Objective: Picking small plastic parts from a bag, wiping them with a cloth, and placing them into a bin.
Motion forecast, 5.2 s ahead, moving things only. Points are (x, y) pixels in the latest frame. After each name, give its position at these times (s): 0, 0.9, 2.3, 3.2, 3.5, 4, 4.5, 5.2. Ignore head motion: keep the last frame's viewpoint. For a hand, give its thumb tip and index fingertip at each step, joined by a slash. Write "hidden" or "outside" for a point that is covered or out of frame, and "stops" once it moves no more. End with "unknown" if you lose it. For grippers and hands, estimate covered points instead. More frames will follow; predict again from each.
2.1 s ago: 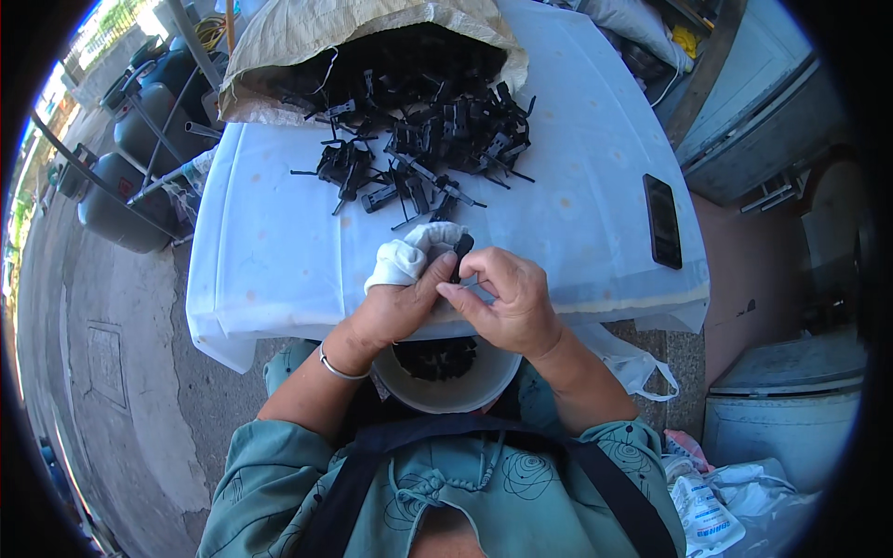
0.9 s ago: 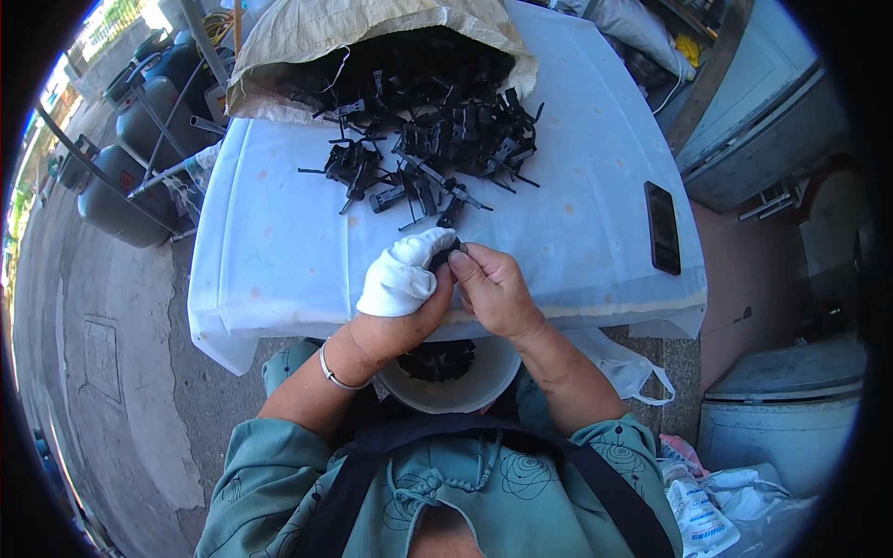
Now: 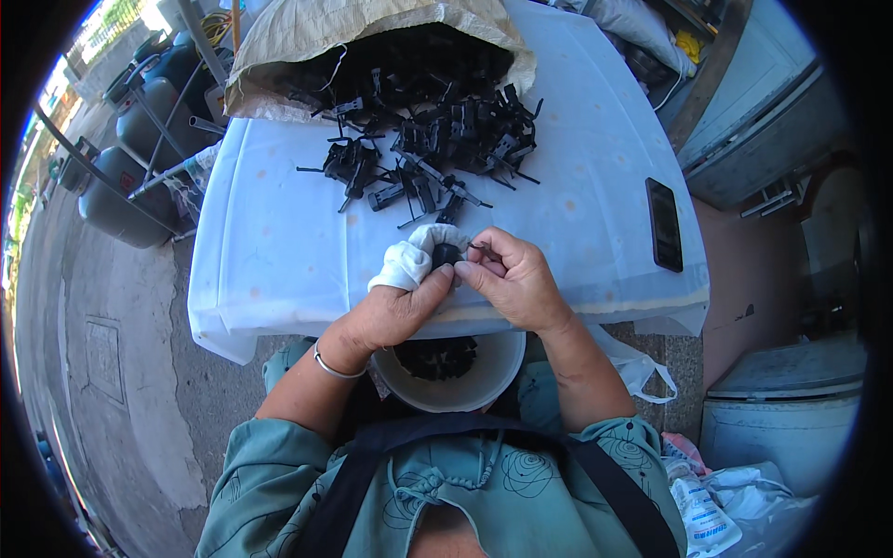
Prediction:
small metal trimming knife: (477, 248) (500, 223) (464, 251) (467, 258) (469, 266) (471, 261) hidden hidden
black plastic clip: (445, 257) (436, 273) hidden hidden hidden hidden hidden hidden
black plastic clip: (455, 187) (455, 187) (447, 246) (417, 232) (421, 237) (441, 256) (436, 253) (448, 312)
left hand: (447, 270)/(462, 240) (454, 295)/(460, 259) (447, 262)/(447, 232) (427, 237)/(422, 211) (425, 240)/(435, 214) (442, 266)/(457, 234) (439, 263)/(451, 246) (436, 274)/(444, 269)
right hand: (459, 266)/(470, 264) (477, 231)/(489, 237) (462, 251)/(472, 265) (452, 267)/(450, 248) (462, 275)/(458, 264) (456, 269)/(459, 266) (448, 261)/(458, 271) (443, 237)/(451, 213)

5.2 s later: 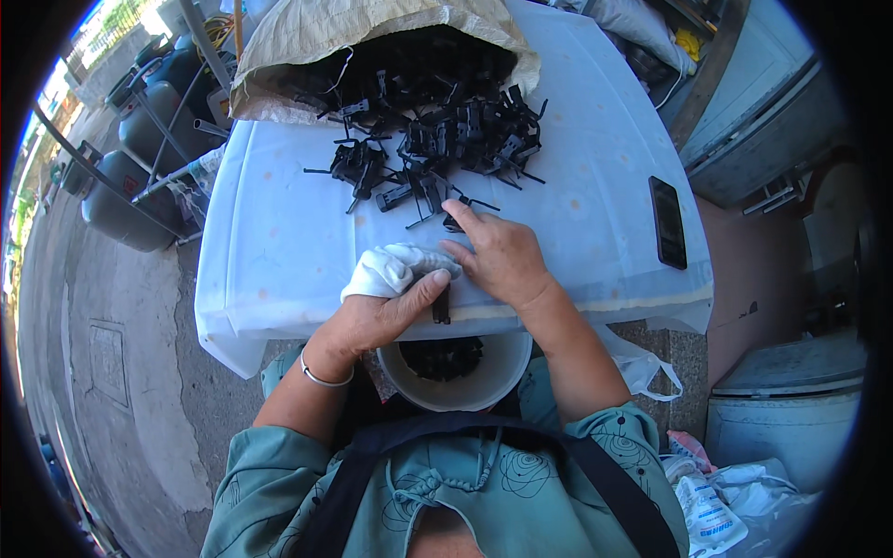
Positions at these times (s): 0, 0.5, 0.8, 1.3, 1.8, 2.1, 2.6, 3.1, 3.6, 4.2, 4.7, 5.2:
small metal trimming knife: hidden (481, 260) (500, 238) (473, 289) (475, 250) (472, 250) (466, 249) (476, 256) (469, 244) (462, 231) (458, 266) (489, 247)
black plastic clip: (455, 219) (455, 265) (473, 263) (464, 246) (456, 244) (452, 247) (426, 234) (442, 252) (442, 256) hidden hidden hidden
black plastic clip: (431, 197) (431, 197) (431, 197) (431, 197) (431, 197) (431, 197) (431, 197) (431, 197) (431, 197) (431, 197) (435, 234) (471, 250)
left hand: (445, 273)/(452, 269) (443, 246)/(454, 246) (447, 256)/(466, 248) (460, 262)/(459, 233) (453, 267)/(453, 233) (453, 266)/(451, 236) (438, 247)/(428, 218) (449, 269)/(461, 236) (449, 268)/(454, 246) (432, 280)/(439, 268) (429, 224)/(431, 218) (464, 270)/(467, 240)
right hand: (450, 237)/(458, 214) (471, 286)/(466, 273) (480, 244)/(472, 241) (443, 293)/(452, 269) (469, 255)/(481, 263) (460, 252)/(468, 265) (453, 254)/(457, 254) (458, 262)/(465, 259) (450, 262)/(465, 271) (462, 235)/(467, 227) (458, 270)/(457, 257) (468, 249)/(480, 253)

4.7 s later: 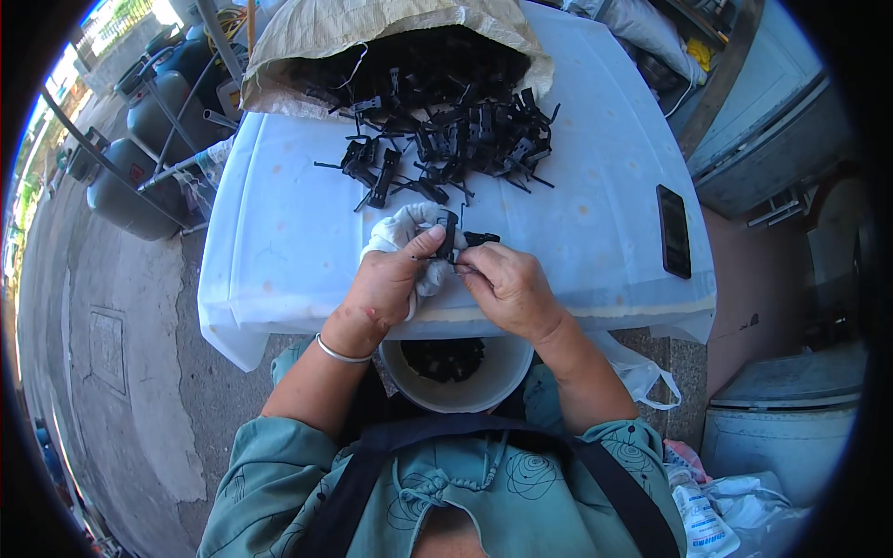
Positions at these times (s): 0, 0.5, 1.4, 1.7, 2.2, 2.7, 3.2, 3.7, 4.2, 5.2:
small metal trimming knife: (465, 266) (496, 249) (482, 259) (478, 263) (485, 262) (489, 266) (494, 268) (498, 255) (491, 256) (475, 260)
black plastic clip: (445, 234) (478, 252) (455, 256) (433, 229) (454, 257) (455, 272) hidden hidden hidden hidden
black plastic clip: (481, 239) (481, 239) (481, 239) (481, 239) (481, 239) (481, 239) (471, 264) (470, 259) (456, 256) (450, 253)
left hand: (436, 223)/(439, 217) (470, 271)/(475, 240) (462, 270)/(461, 239) (440, 239)/(441, 208) (454, 270)/(466, 250) (457, 284)/(464, 258) (461, 272)/(473, 236) (470, 277)/(474, 250) (457, 268)/(457, 241) (456, 270)/(466, 252)
right hand: (464, 270)/(464, 257) (475, 250)/(487, 255) (468, 258)/(471, 273) (472, 269)/(470, 253) (466, 268)/(482, 268) (466, 272)/(472, 280) (484, 276)/(482, 246) (473, 254)/(488, 257) (462, 258)/(472, 274) (473, 263)/(483, 268)

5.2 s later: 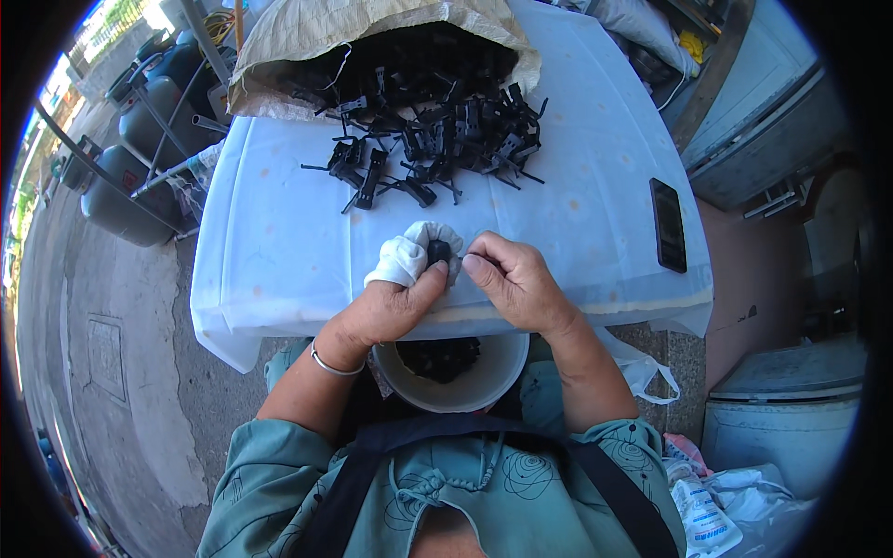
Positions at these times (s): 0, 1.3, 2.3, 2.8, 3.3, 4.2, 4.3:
small metal trimming knife: (465, 258) hidden (467, 243) (479, 253) (478, 260) (476, 273) (479, 274)
black plastic clip: hidden (435, 230) (443, 246) (444, 253) (433, 253) (455, 314) (455, 314)
black plastic clip: (419, 191) (419, 191) (419, 191) (419, 191) (419, 191) (451, 259) (453, 261)
left hand: (445, 269)/(455, 250) (438, 242)/(431, 216) (451, 258)/(445, 234) (446, 264)/(461, 236) (436, 270)/(445, 247) (431, 262)/(441, 232) (436, 265)/(446, 237)
right hand: (462, 262)/(473, 267) (464, 275)/(462, 269) (456, 252)/(462, 264) (459, 264)/(461, 246) (446, 262)/(456, 271) (458, 267)/(457, 239) (459, 270)/(457, 242)

